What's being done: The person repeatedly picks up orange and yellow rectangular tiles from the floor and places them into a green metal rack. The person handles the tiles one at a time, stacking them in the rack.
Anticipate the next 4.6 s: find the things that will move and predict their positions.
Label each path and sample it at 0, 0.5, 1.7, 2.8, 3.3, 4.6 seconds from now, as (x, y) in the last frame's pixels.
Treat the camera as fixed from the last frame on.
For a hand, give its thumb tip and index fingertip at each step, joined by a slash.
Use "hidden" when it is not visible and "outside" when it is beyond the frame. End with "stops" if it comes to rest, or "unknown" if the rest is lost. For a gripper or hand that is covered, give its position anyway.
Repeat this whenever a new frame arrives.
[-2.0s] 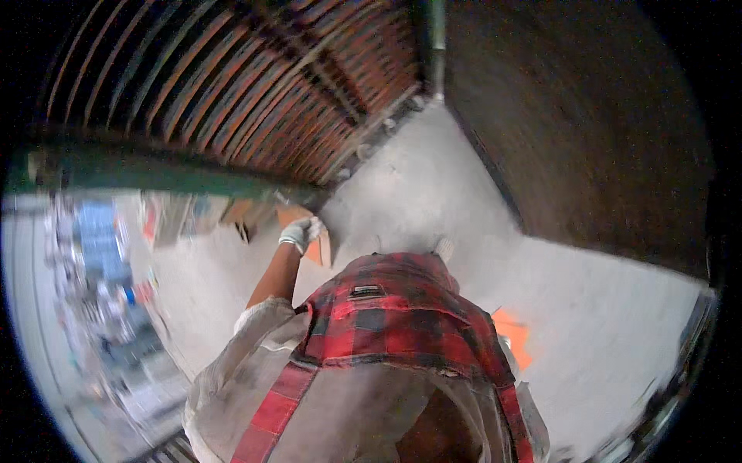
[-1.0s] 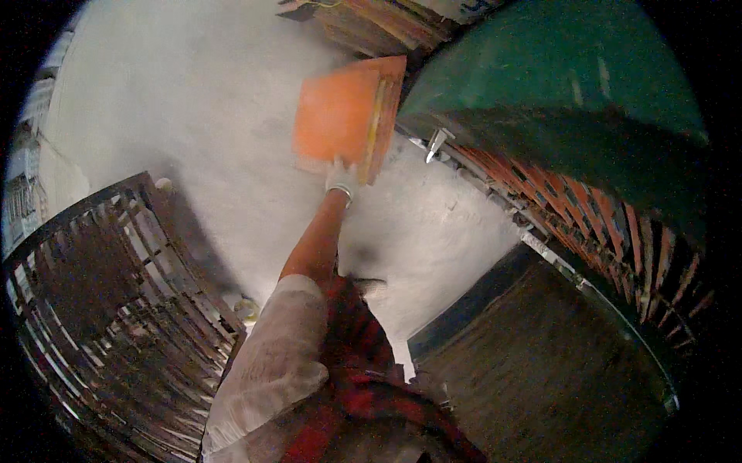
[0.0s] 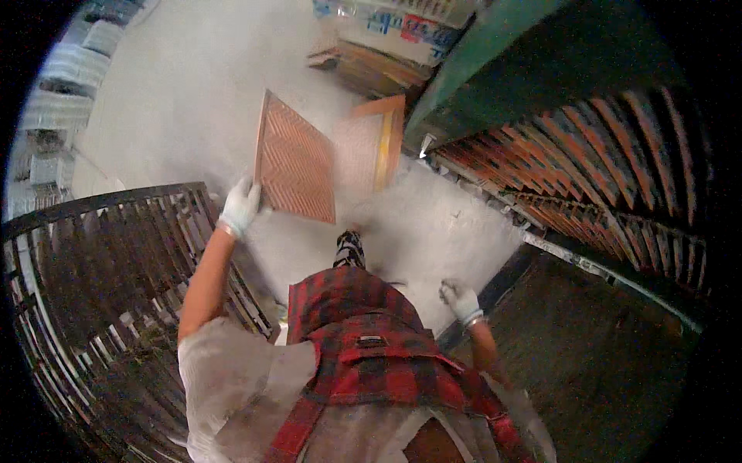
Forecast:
orange herringbone-patterned tile mold: (296, 160) (427, 248) (637, 162) (619, 131) (610, 172) (514, 292)
left hand: (257, 183)/(258, 178) (247, 359)/(272, 307) (614, 137)/(613, 146) (599, 100)/(602, 113) (581, 105)/(574, 102) (624, 145)/(640, 140)
right hand: (442, 287)/(443, 284) (491, 264)/(469, 238) (640, 203)/(644, 192) (640, 171)/(631, 153) (650, 303)/(633, 298) (648, 287)/(662, 267)

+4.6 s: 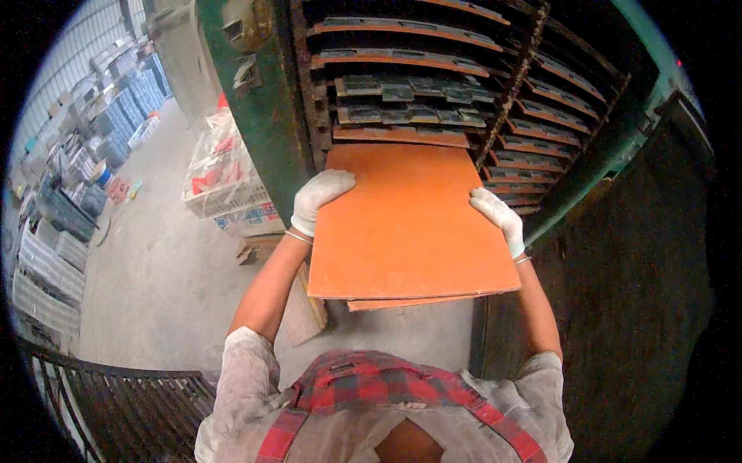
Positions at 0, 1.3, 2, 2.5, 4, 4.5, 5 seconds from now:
orange herringbone-patterned tile mold: (394, 304) (404, 267) hidden hidden hidden hidden (402, 243)
smooth orange board: (406, 222) (396, 204) (394, 168) (402, 168) (399, 177) (400, 178) (398, 191)
left hand: (348, 195)/(353, 184) (360, 257)/(364, 248) (373, 185)/(375, 177) (385, 186)/(384, 180) (385, 222)/(387, 213) (382, 216)/(384, 210) (378, 255)/(381, 244)
right hand: (484, 216)/(478, 196) (455, 248)/(455, 234) (456, 173)/(452, 169) (457, 186)/(457, 181) (463, 162)/(478, 172) (467, 166)/(473, 173) (477, 187)/(476, 196)

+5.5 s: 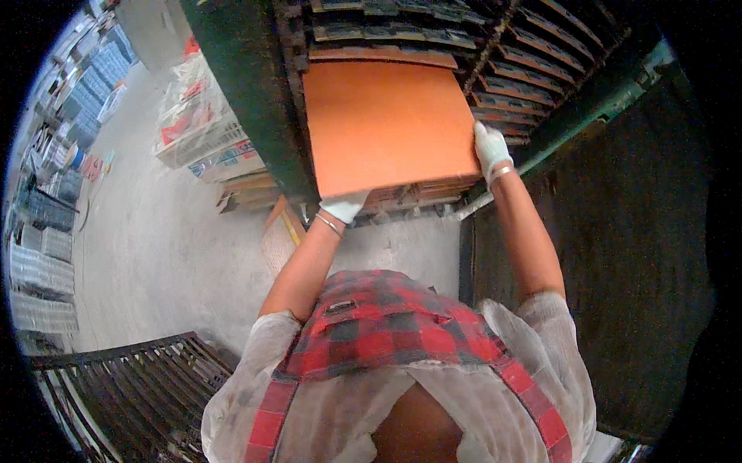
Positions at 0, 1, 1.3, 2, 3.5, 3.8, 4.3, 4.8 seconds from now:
orange herringbone-patterned tile mold: (397, 145) (405, 110) (406, 91) hidden hidden hidden hidden hidden
smooth orange board: (392, 125) (483, 244) (476, 259) (430, 304) hidden hidden hidden hidden
pale hexagon-patterned tile mold: (278, 245) (278, 245) (278, 245) (278, 245) (278, 245) (278, 245) (288, 251) (254, 250)
dark green mosaic tile sheet: (408, 132) (380, 85) (379, 78) hidden hidden hidden hidden hidden
left hand: (354, 161)/(366, 152) (357, 116)/(359, 114) (374, 102)/(368, 98) (350, 88)/(351, 75) (317, 307)/(321, 307) (320, 303)/(319, 302) (324, 285)/(328, 289) (274, 269)/(279, 267)
right hand: (478, 123)/(472, 133) (530, 310)/(516, 315) (523, 321)/(510, 321) (452, 351)/(445, 353) (477, 337)/(482, 336) (454, 334)/(455, 334) (460, 351)/(461, 351) (426, 333)/(424, 330)

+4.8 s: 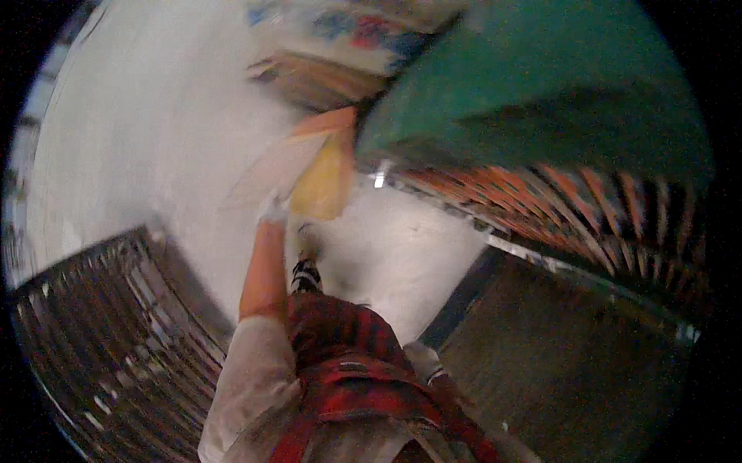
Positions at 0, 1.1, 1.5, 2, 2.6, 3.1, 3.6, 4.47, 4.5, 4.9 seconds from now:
pale hexagon-patterned tile mold: (272, 171) (588, 336) (596, 250) (597, 179) (569, 133) (597, 225) (568, 248) hidden hidden hidden
smooth orange board: hidden hidden hidden hidden hidden hidden hidden (578, 294) (579, 290) (580, 244)
left hand: (277, 190)/(283, 187) (505, 357)/(515, 311) (544, 251)/(546, 230) (561, 166)/(541, 175) (523, 97)/(526, 88) (556, 181)/(556, 190) (539, 224)/(532, 188) (583, 244)/(607, 235) (586, 238)/(610, 229) (574, 175)/(597, 153)
right hand: (406, 355)/(404, 348) (556, 348)/(544, 333) (583, 286)/(571, 274) (615, 235)/(605, 218) (605, 178)/(596, 167) (588, 267)/(588, 245) (602, 253)/(581, 237) (603, 297)/(616, 282) (604, 293)/(618, 279) (608, 254)/(620, 237)

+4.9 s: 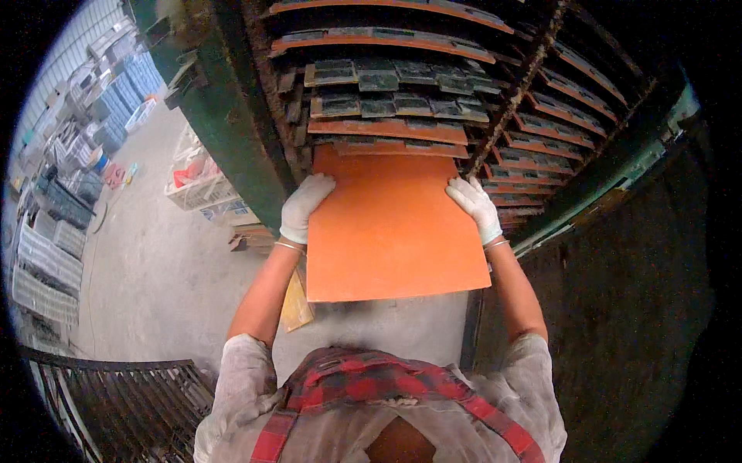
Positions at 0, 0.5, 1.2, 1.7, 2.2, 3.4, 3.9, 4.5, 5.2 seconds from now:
smooth orange board: (392, 227) (391, 227) (388, 223) (396, 222) (465, 283) (456, 379) (432, 411) outside hidden
dark green mosaic tile sheet: hidden hidden hidden hidden (366, 220) (387, 240) (383, 217) hidden hidden
left hand: (331, 203)/(331, 182) (303, 269)/(335, 252) (304, 261)/(338, 246) (315, 260)/(344, 246) (318, 251)/(356, 236) (303, 232)/(340, 216) (302, 193)/(328, 184) (372, 279)/(382, 289) (267, 339)/(276, 342)
right hand: (461, 208)/(451, 190) (456, 209)/(451, 189) (461, 219)/(469, 227) (481, 219)/(473, 228) (536, 323)/(519, 322) (489, 432)/(479, 426) (450, 455)/(442, 454) outside (433, 457)/(431, 457)

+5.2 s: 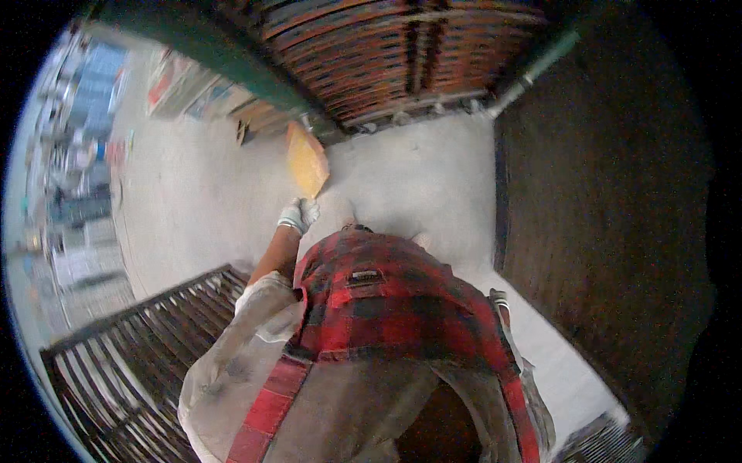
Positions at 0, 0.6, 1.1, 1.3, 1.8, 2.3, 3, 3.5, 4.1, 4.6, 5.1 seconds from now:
worn yellow board: (306, 162) (306, 162) (313, 166) (300, 165) (278, 184) (379, 117) (380, 44) (377, 24) (375, 16) (365, 18) (374, 17)
left hand: (296, 199)/(306, 199) (355, 200)/(351, 204) (338, 189)/(343, 188) (313, 181)/(315, 180) (284, 244)/(287, 234) (343, 200)/(348, 181) (336, 93)/(347, 83) (325, 48)/(329, 43) (325, 35)/(323, 28) (338, 43)/(340, 26) (338, 35)/(355, 40)
right hand: (490, 306)/(489, 307) (478, 242)/(483, 234) (486, 250)/(493, 246) (476, 247)/(479, 239) (404, 155)/(404, 162) (469, 128)/(465, 144) (471, 53)/(466, 70) (449, 22)/(439, 25) outside (429, 0)/(433, 12) (414, 2)/(408, 0)

